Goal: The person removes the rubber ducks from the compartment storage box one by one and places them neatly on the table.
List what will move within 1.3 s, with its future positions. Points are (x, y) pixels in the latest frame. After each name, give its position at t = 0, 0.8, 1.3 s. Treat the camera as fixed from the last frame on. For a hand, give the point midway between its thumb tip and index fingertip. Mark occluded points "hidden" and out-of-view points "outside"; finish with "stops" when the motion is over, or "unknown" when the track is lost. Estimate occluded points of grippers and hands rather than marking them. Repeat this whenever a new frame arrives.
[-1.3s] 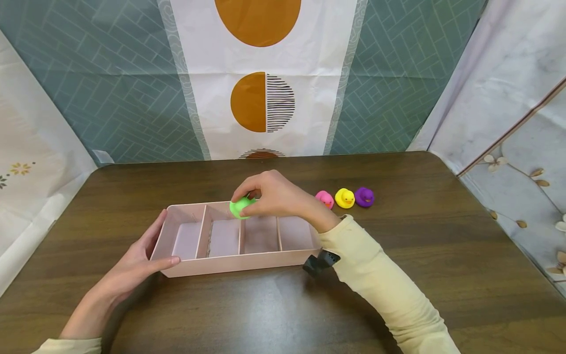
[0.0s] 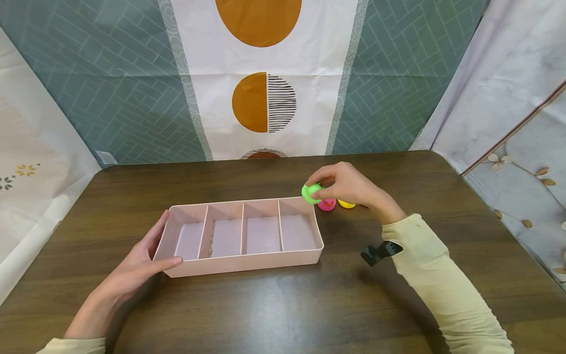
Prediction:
green rubber duck: (311, 193) (350, 183) (374, 185)
right hand: (308, 192) (346, 179) (369, 180)

